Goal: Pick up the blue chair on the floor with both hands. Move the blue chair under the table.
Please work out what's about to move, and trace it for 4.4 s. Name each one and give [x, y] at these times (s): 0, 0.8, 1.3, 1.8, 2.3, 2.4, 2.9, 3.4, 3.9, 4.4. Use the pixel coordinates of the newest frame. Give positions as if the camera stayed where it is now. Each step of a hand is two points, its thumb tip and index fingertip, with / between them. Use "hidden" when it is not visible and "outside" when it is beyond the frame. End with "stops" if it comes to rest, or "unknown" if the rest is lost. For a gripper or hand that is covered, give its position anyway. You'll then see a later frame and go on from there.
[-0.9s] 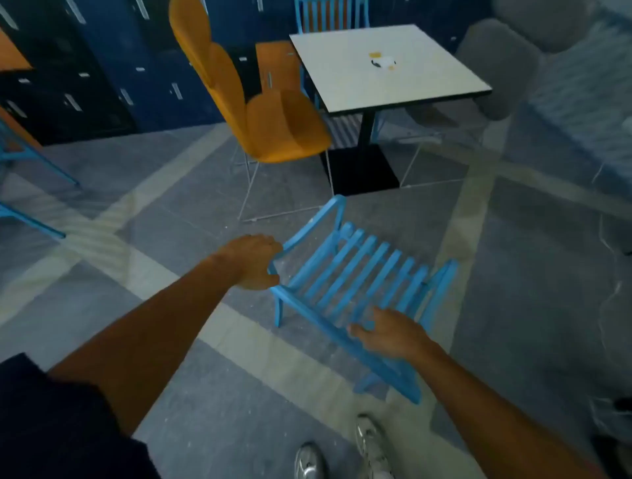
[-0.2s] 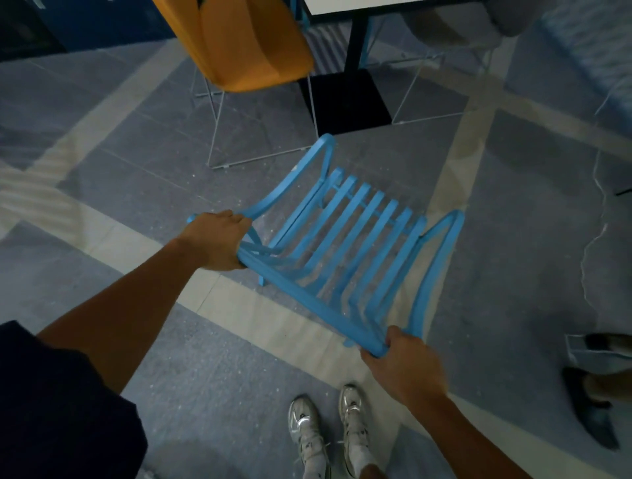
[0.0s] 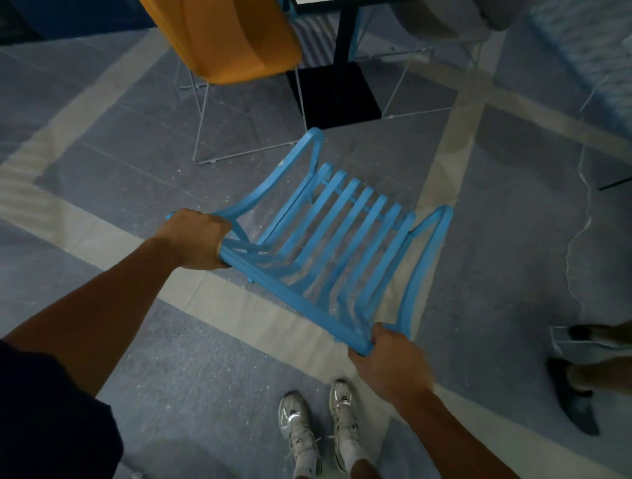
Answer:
blue slatted armchair: [328, 249] [402, 261] [467, 262] [487, 246] [518, 235] [528, 234] [551, 239] [560, 234] [556, 230] [545, 210]
left hand: [236, 265]/[220, 243] [317, 306]/[297, 289] [424, 322]/[392, 312] [433, 317]/[409, 306] [482, 308]/[468, 303] [502, 308]/[485, 304] [549, 313]/[518, 309] [506, 296]/[506, 309] [506, 294]/[508, 303] [496, 270]/[496, 281]
right hand: [347, 347]/[370, 345] [457, 358]/[472, 350] [550, 331]/[550, 314] [581, 298]/[598, 304] [612, 265]/[627, 272] [625, 262]/outside outside outside outside outside

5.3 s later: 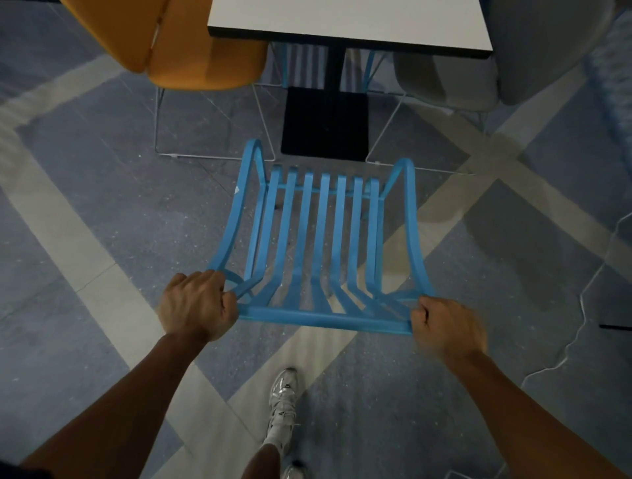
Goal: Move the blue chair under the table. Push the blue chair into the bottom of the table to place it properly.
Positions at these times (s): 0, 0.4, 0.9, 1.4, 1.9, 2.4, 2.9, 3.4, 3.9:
blue slatted armchair: [320, 249] [315, 196] [320, 153] [335, 124] [338, 121] [344, 127] [342, 114] stops
left hand: [225, 291]/[219, 302] [232, 238]/[226, 246] [242, 189]/[238, 194] [259, 160]/[255, 165] [265, 157]/[260, 162] [269, 161]/[265, 165] [269, 146]/[264, 155] stops
right hand: [421, 310]/[431, 325] [414, 255]/[423, 269] [413, 206]/[421, 217] [422, 168]/[430, 180] [426, 164]/[434, 176] [429, 172]/[436, 185] [426, 159]/[433, 170] stops

